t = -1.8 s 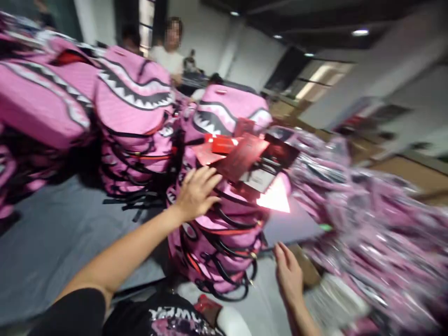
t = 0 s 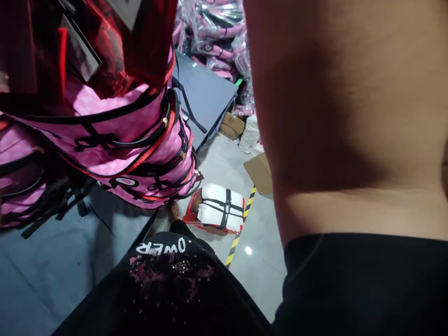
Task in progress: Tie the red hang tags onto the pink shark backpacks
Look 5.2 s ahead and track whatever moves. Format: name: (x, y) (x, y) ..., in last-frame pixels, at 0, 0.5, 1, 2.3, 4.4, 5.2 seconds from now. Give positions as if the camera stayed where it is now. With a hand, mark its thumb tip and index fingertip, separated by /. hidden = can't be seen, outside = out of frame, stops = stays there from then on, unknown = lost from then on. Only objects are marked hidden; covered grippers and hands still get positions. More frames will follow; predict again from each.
large dark red hang tag: hidden (188, 211) (163, 229) hidden (204, 176) (204, 176)

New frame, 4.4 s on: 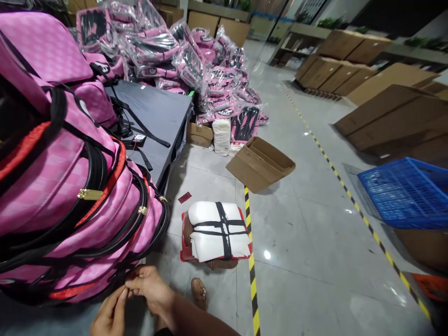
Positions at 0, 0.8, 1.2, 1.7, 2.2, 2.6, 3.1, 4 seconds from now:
left hand: (125, 293)/(127, 285) (126, 289)/(129, 287) (122, 290)/(126, 299) (122, 290)/(125, 292) (128, 291)/(129, 292) (110, 299)/(113, 296) (108, 308)/(112, 299) (122, 295)/(123, 295)

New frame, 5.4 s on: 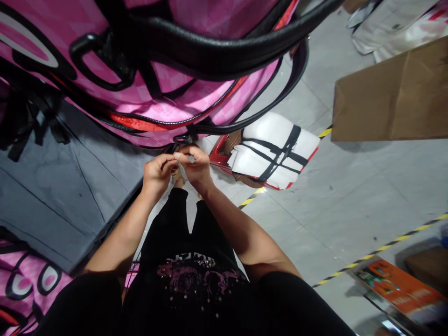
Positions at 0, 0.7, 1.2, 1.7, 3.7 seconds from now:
left hand: (177, 160)/(176, 159) (176, 160)/(174, 160) (174, 159)/(173, 160) (173, 157)/(172, 160) (255, 95)/(254, 91)

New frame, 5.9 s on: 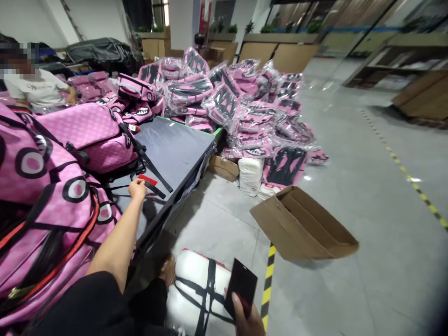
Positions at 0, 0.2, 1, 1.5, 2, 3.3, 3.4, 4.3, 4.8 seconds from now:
large dark red hang tag: (241, 289) (233, 312) outside outside outside outside outside outside outside
small red and white hang tag: (146, 179) (130, 187) outside outside hidden hidden hidden hidden outside
left hand: (143, 182)/(144, 182) (133, 190)/(134, 186) outside outside outside outside unknown
right hand: (234, 296)/(232, 295) (226, 322)/(223, 310) outside outside unknown

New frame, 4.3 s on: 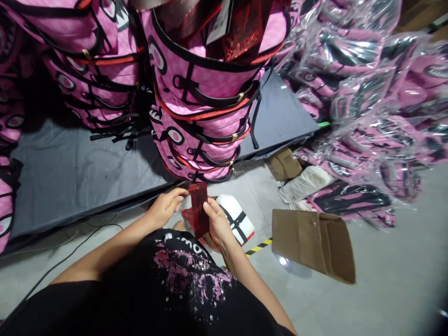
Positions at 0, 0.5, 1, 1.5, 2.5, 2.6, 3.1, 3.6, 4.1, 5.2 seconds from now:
large dark red hang tag: (199, 208) (203, 213) (197, 217) (188, 219) (181, 216) (179, 209) (183, 192) (184, 187) (184, 185) (186, 191)
small red and white hang tag: hidden (188, 194) hidden hidden hidden hidden hidden hidden (169, 192) hidden
left hand: (182, 197)/(188, 194) (186, 198)/(193, 191) (184, 202)/(189, 200) (179, 206)/(180, 208) (175, 200)/(174, 202) (172, 198)/(176, 193) (171, 185)/(175, 186) (182, 175)/(188, 177) (178, 185)/(185, 176) (184, 178)/(186, 180)
right hand: (203, 204)/(200, 202) (208, 208)/(208, 207) (200, 207)/(200, 194) (187, 202)/(186, 197) (181, 208)/(175, 205) (181, 208)/(176, 206) (188, 180)/(185, 173) (192, 176)/(192, 176) (197, 170)/(197, 171) (190, 176)/(186, 179)

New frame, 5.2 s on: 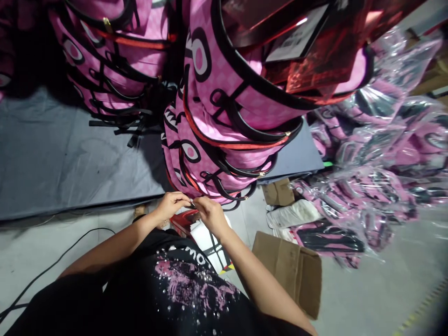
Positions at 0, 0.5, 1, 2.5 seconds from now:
right hand: (196, 202)/(190, 203) (196, 205)/(191, 209) (193, 207)/(192, 213) (192, 206)/(194, 208)

